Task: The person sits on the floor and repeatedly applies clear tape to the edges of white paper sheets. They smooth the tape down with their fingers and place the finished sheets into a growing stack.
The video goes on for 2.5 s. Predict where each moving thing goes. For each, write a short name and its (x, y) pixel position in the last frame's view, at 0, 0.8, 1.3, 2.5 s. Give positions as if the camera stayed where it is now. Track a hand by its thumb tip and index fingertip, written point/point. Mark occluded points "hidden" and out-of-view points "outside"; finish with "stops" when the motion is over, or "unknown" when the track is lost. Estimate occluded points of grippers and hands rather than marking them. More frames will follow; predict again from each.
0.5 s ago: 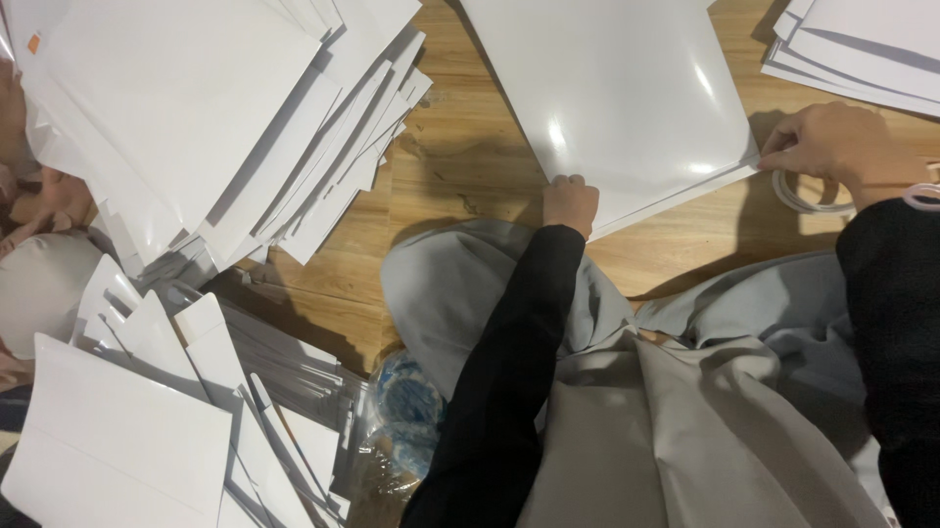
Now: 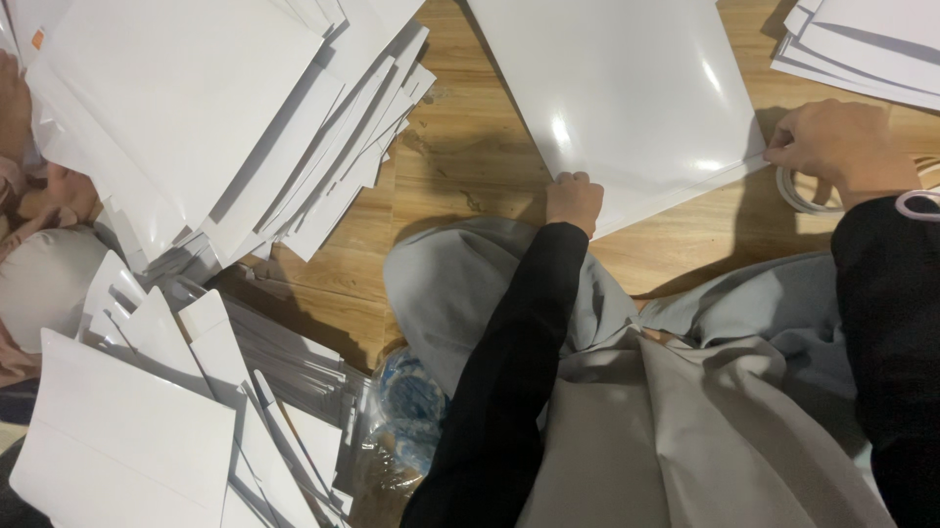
glossy white paper sheet: (620, 88) (616, 83) (613, 76) (612, 69)
roll of tape: (815, 180) (825, 181) (778, 232) (832, 211)
left hand: (584, 228)/(586, 205) (589, 216)/(585, 199) (608, 210)/(604, 195) (696, 236)/(728, 201)
right hand: (771, 154)/(783, 158) (761, 156)/(802, 158) (731, 199)/(751, 202) (837, 131)/(849, 142)

